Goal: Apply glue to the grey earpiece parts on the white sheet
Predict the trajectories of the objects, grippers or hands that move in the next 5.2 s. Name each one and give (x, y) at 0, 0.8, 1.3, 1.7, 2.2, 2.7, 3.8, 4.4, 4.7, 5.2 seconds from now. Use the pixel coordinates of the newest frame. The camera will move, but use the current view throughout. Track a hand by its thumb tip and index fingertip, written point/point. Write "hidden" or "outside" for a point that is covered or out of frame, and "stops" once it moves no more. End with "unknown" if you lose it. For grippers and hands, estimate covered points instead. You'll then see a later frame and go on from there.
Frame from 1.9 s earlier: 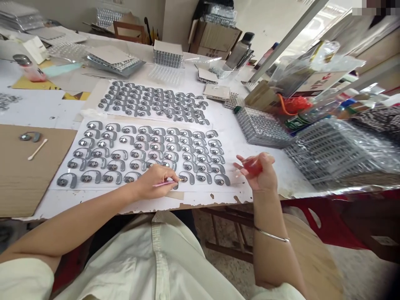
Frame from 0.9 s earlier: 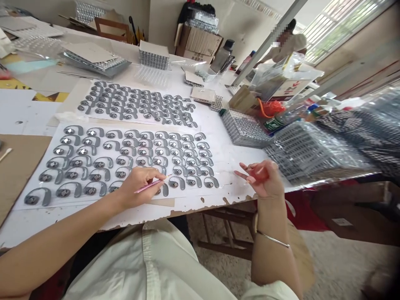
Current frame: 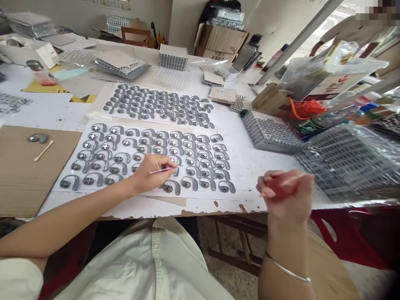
red glue bottle: hidden (216, 154) (209, 161) (208, 161) (209, 161) (209, 162) (228, 177) (217, 182) (217, 182) (214, 183)
pink tweezers: (163, 170) (179, 195) (178, 198) stops
left hand: (175, 170)/(177, 171) (188, 181)/(185, 187) (190, 181)/(183, 187) (189, 180)/(183, 188) (190, 180)/(183, 186) (189, 181)/(183, 187) stops

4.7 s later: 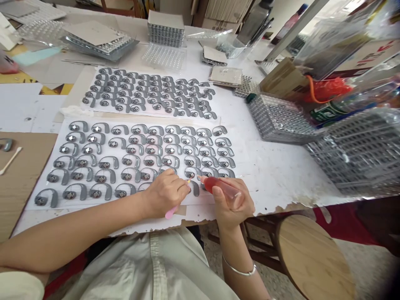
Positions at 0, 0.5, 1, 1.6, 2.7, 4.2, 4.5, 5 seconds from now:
red glue bottle: (221, 188) (218, 191) (219, 193) (218, 197) (217, 198) (216, 196) (248, 190) (247, 127)
pink tweezers: (173, 208) (173, 209) (173, 209) (173, 204) (171, 187) (171, 182) (172, 183) (179, 179)
left hand: (185, 189)/(183, 194) (184, 188)/(181, 194) (184, 188)/(185, 193) (183, 186)/(185, 191) (183, 181)/(187, 185) (184, 179)/(187, 183) (185, 181)/(188, 185) (189, 173)/(194, 175)
right hand: (212, 185)/(221, 182) (208, 187)/(217, 182) (210, 190)/(218, 185) (208, 192)/(217, 187) (208, 194)/(216, 190) (206, 192)/(214, 187) (251, 188)/(245, 186) (262, 113)/(241, 122)

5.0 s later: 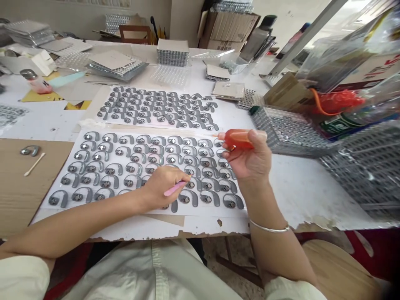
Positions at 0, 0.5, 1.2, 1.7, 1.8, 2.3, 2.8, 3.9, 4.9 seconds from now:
red glue bottle: (241, 139) (217, 162) (209, 166) (208, 165) (208, 165) (209, 165) (209, 165) (214, 166) (211, 168)
pink tweezers: (176, 187) (176, 200) (177, 205) (177, 206) (177, 206) (177, 206) (177, 206) (177, 204) (176, 199)
left hand: (185, 182)/(191, 184) (186, 182)/(187, 185) (187, 184)/(185, 189) stops
right hand: (253, 127)/(236, 135) (211, 156)/(215, 157) (199, 162)/(205, 163) (197, 162)/(203, 164) (198, 162)/(203, 164) (199, 161)/(205, 163) (199, 161)/(204, 164) (203, 161)/(210, 164) (199, 164)/(206, 166)

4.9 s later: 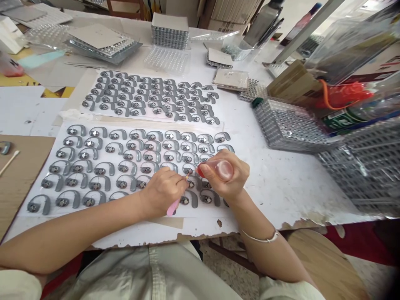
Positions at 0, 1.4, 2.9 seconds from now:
pink tweezers: (175, 203) (171, 180) (171, 179)
left hand: (182, 184)/(182, 189) (178, 178)/(185, 181) (180, 177)/(185, 179)

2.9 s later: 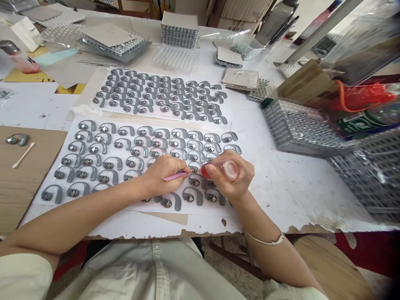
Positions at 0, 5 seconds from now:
red glue bottle: (219, 170) (271, 143)
pink tweezers: (177, 176) (49, 131)
left hand: (186, 175)/(191, 177) (62, 136)/(66, 138)
right hand: (206, 164)/(213, 168) (285, 131)/(274, 138)

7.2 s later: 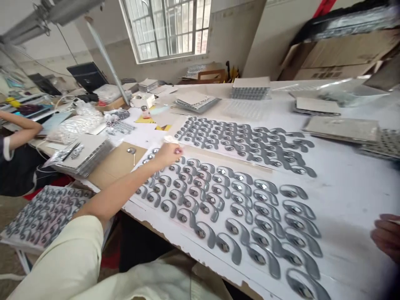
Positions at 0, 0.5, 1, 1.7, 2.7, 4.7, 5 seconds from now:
red glue bottle: hidden hidden (369, 196) (333, 202) (346, 206) (356, 188) (311, 181)
pink tweezers: (178, 150) (169, 137) (229, 148) (255, 169) (273, 165) hidden (225, 175)
crumpled white tissue: (171, 139) (172, 140) (244, 166) (273, 182) (281, 182) (165, 142) (165, 142)
left hand: (182, 155)/(181, 156) (174, 135)/(172, 133) (244, 159)/(232, 162) (273, 188)/(260, 188) (271, 178)/(259, 184) unknown

